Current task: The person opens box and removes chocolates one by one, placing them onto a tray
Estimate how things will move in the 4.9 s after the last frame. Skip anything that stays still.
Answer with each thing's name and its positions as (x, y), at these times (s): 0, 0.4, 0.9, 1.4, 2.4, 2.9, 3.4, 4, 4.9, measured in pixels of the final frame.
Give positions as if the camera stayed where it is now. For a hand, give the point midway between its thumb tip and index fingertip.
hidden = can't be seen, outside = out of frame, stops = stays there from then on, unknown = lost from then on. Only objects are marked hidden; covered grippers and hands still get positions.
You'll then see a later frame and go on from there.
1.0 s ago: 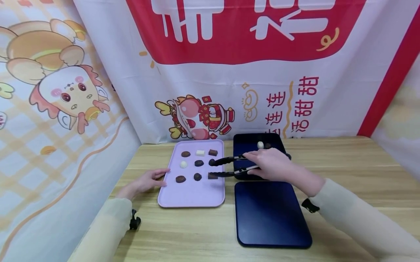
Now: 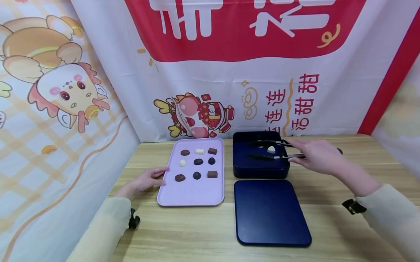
black and steel tongs: (292, 150) (300, 148) (295, 144) (291, 144) (289, 147) (289, 147) (294, 145) (287, 148) (259, 159)
oval white chocolate: (260, 143) (260, 143) (260, 143) (260, 143) (257, 149) (255, 147) (256, 143) (244, 148) (220, 164)
right hand: (284, 151) (292, 149) (287, 145) (282, 144) (280, 147) (281, 146) (286, 145) (278, 149) (254, 161)

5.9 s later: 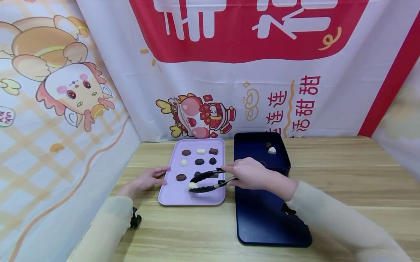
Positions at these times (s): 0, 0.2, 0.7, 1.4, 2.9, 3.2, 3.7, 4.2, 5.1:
black and steel tongs: (227, 177) (222, 177) (216, 178) (215, 178) (282, 155) (292, 152) (306, 148) (306, 147) (294, 147)
oval white chocolate: (193, 186) (188, 186) (183, 188) stops
right hand: (222, 177) (216, 177) (208, 180) (208, 179) (276, 155) (286, 152) (298, 148) (297, 147) (287, 151)

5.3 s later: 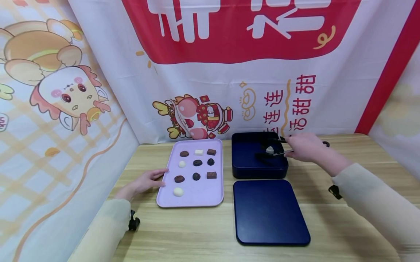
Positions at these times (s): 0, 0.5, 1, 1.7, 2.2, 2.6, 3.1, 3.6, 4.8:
black and steel tongs: (290, 147) (290, 146) (290, 147) (288, 150) (288, 149) (292, 146) (289, 144) (281, 146) (252, 162)
oval dark chocolate: (266, 144) (264, 146) (260, 147) (257, 151) (255, 149) (255, 144) (248, 142) (238, 144) (213, 165)
right hand: (283, 151) (283, 151) (282, 150) (283, 155) (279, 149) (283, 146) (282, 145) (274, 147) (248, 162)

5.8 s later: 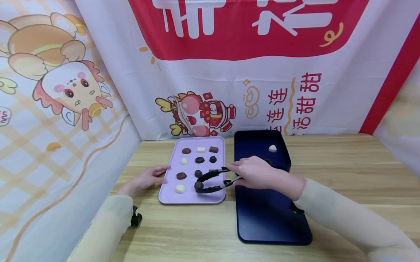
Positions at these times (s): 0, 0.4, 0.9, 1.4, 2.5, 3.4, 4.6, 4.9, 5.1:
black and steel tongs: (232, 176) (230, 177) (229, 177) (247, 170) (298, 149) (307, 149) (293, 152) stops
right hand: (228, 176) (226, 177) (226, 177) (242, 171) (291, 150) (298, 152) (288, 160) stops

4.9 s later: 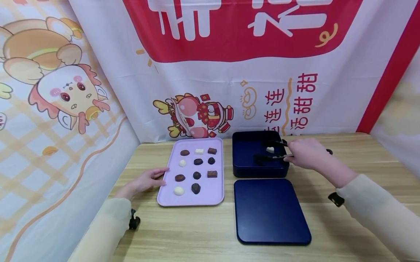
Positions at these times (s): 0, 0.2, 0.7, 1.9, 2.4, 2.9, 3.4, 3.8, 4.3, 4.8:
black and steel tongs: (290, 151) (292, 151) (296, 149) (292, 151) (294, 149) (289, 151) (297, 142) (293, 135) (292, 133) (292, 131)
right hand: (286, 158) (287, 157) (290, 155) (283, 152) (286, 154) (286, 160) (288, 144) (286, 137) (286, 133) (287, 132)

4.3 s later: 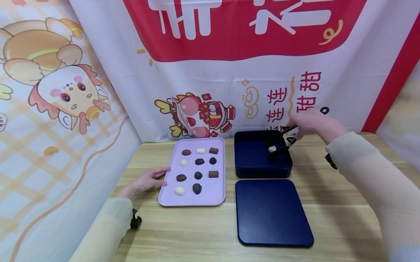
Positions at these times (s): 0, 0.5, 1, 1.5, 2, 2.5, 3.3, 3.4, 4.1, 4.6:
black and steel tongs: (295, 133) (294, 131) (292, 133) (293, 135) (295, 134) (297, 130) (277, 140) (273, 142) (252, 162) (246, 167)
heart-shaped white chocolate: (272, 149) (273, 149) (266, 150) (264, 151) (263, 150) (259, 143) (237, 153) (235, 155) (216, 177) (213, 184)
right hand: (288, 133) (289, 132) (284, 134) (286, 135) (288, 135) (289, 132) (271, 141) (268, 143) (248, 162) (241, 169)

